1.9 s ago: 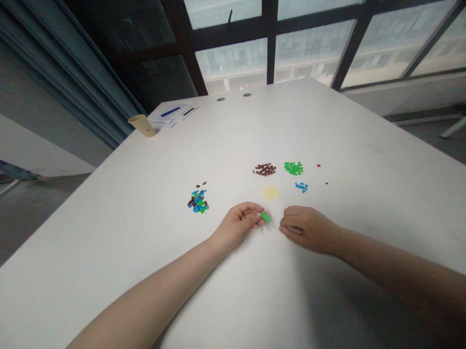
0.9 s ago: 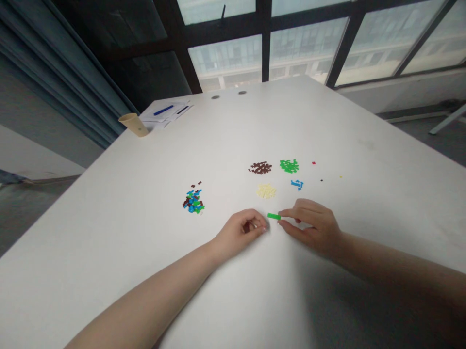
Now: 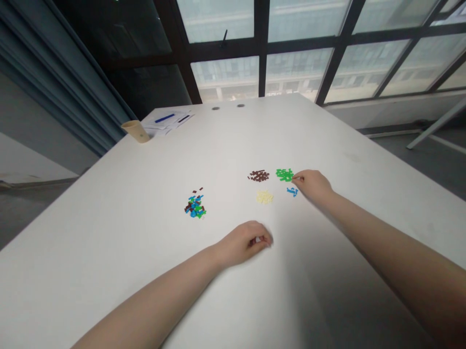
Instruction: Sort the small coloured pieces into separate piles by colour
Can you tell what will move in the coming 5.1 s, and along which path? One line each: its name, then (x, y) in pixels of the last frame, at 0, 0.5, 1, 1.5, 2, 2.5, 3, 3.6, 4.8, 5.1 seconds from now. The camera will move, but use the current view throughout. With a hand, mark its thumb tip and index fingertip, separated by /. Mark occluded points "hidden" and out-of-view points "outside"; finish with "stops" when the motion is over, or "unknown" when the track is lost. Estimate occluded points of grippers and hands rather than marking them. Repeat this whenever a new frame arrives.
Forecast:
small blue brick: hidden hidden hidden (253, 212) (259, 223) (265, 232) (270, 221) (298, 188) hidden hidden
left hand: (268, 243)/(272, 247) (211, 200)/(214, 197) (204, 193)/(203, 198) (250, 213)/(253, 212) (257, 226)/(257, 224) (262, 236)/(263, 234) (264, 235)/(260, 234) (265, 238)/(262, 239) (197, 200)/(199, 199) (203, 199)/(205, 197)
right hand: (294, 180)/(292, 180) (282, 203)/(284, 212) (268, 242)/(274, 252) (269, 247)/(274, 256) (270, 247)/(277, 256) (272, 236)/(268, 235) (277, 225)/(274, 226) (305, 189)/(303, 190) (280, 224)/(279, 229) (279, 225)/(279, 230)

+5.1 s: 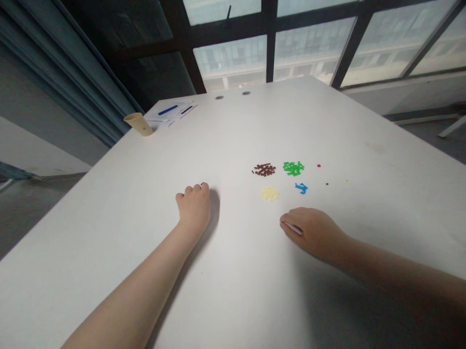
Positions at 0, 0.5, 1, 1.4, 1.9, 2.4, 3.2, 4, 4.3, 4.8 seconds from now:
wide blue brick: hidden hidden (243, 200) (264, 221) (267, 226) (271, 234) (301, 179) (307, 189) hidden hidden
small green brick: hidden hidden hidden (212, 200) (212, 200) (212, 200) (212, 200) (212, 200) (212, 200) (225, 206)
left hand: (204, 194)/(207, 192) (208, 196)/(210, 198) (241, 202)/(246, 199) (262, 225)/(259, 220) (265, 230)/(262, 226) (268, 238)/(266, 235) (267, 243)/(266, 242) (268, 243)/(266, 242) (266, 240)/(266, 239) (209, 202)/(211, 204)
right hand: (285, 224)/(285, 230) (285, 224)/(289, 232) (284, 225)/(286, 231) (284, 227)/(284, 231) (281, 231)/(280, 231) (279, 238)/(275, 234) (306, 184)/(303, 182) (312, 189)/(310, 192) (310, 187)/(306, 187) (286, 244)/(292, 250)

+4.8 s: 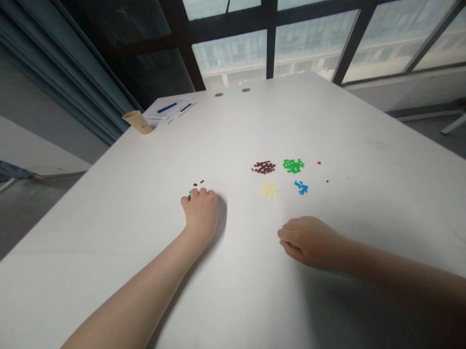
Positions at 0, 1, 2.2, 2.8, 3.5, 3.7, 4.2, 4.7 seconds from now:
small green brick: (224, 204) (260, 222) (267, 236) (271, 243) (277, 228) (279, 221) (307, 171) (302, 167)
left hand: (208, 200)/(211, 202) (260, 225)/(262, 221) (268, 238)/(269, 235) (269, 245)/(270, 242) (270, 237)/(268, 234) (274, 244)/(270, 242) (273, 240)/(271, 241) (275, 243)/(275, 241)
right hand: (286, 241)/(291, 247) (285, 241)/(290, 247) (280, 242)/(280, 238) (279, 245)/(273, 243) (283, 231)/(278, 230) (284, 224)/(280, 221) (309, 174)/(308, 171) (306, 168)/(304, 167)

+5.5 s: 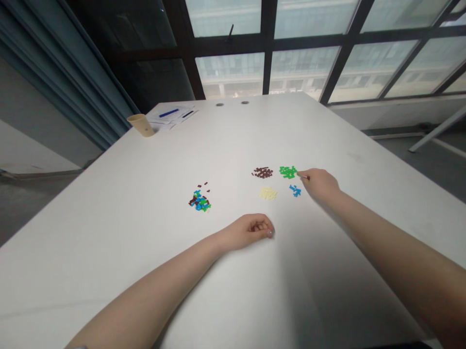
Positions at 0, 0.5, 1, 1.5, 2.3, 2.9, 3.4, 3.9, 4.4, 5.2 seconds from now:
small brown brick: (208, 190) (208, 190) (208, 190) (208, 190) (239, 204) (270, 219) (270, 221) (270, 221) (271, 224) (263, 173)
left hand: (274, 234)/(274, 236) (274, 233)/(274, 235) (275, 233)/(274, 235) (274, 233)/(275, 235) (214, 190)/(214, 193) (269, 220)/(272, 219) (267, 222)/(268, 223) (266, 222)/(269, 225) (268, 224)/(268, 226) (274, 235)/(274, 240)
right hand: (304, 177)/(298, 174) (299, 174)/(297, 174) (300, 175)/(300, 179) (302, 178)/(299, 180) (269, 240)/(269, 245) (272, 240)/(279, 249) (272, 241)/(277, 249) (277, 230)/(275, 225) (276, 229)/(273, 227) (266, 177)/(263, 177)

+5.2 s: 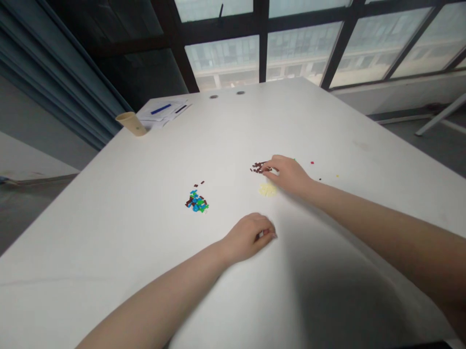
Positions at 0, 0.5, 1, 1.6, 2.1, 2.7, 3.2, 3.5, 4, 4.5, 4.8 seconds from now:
small brown brick: (202, 182) (202, 182) (202, 182) (230, 196) (264, 212) (267, 217) (272, 224) (273, 222) (281, 159) (270, 160) hidden
left hand: (275, 235)/(276, 239) (278, 236)/(278, 239) (256, 213)/(262, 213) (206, 183)/(207, 185) (266, 214)/(268, 221) (266, 218)/(267, 226) (271, 225)/(273, 235) (272, 226)/(274, 236) (272, 224)/(279, 231) (273, 223)/(279, 228) (271, 220)/(276, 224)
right hand: (265, 172)/(262, 172) (256, 166)/(254, 168) (268, 182)/(265, 184) (263, 256)/(262, 261) (274, 236)/(275, 245) (279, 224)/(275, 218) (274, 228)/(272, 224) (276, 227)/(275, 225) (283, 164)/(282, 163) (272, 162)/(270, 162) (274, 157)/(273, 158)

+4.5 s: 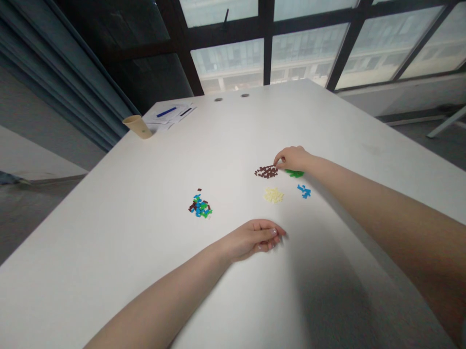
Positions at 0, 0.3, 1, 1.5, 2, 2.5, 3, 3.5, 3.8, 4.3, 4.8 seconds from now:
small brown brick: (199, 190) (199, 190) hidden hidden hidden (274, 227) (277, 226) (278, 225) (283, 221) (283, 219) (280, 202)
left hand: (279, 231)/(285, 236) (277, 227)/(282, 231) (202, 189)/(207, 187) (207, 197)/(216, 190) (248, 208)/(251, 206) (274, 227)/(273, 224) (261, 210)/(266, 199) (249, 209)/(251, 195) (227, 208)/(225, 198) (254, 218)/(251, 220) (269, 234)/(266, 235)
right hand: (277, 166)/(275, 165) (280, 160)/(278, 162) (278, 248)/(278, 254) (280, 249)/(281, 256) (283, 249)/(283, 256) (287, 231)/(282, 226) (281, 227)/(277, 227) (282, 227)/(278, 227) (287, 223)/(282, 223) (286, 222)/(285, 224) (284, 202)/(282, 203)

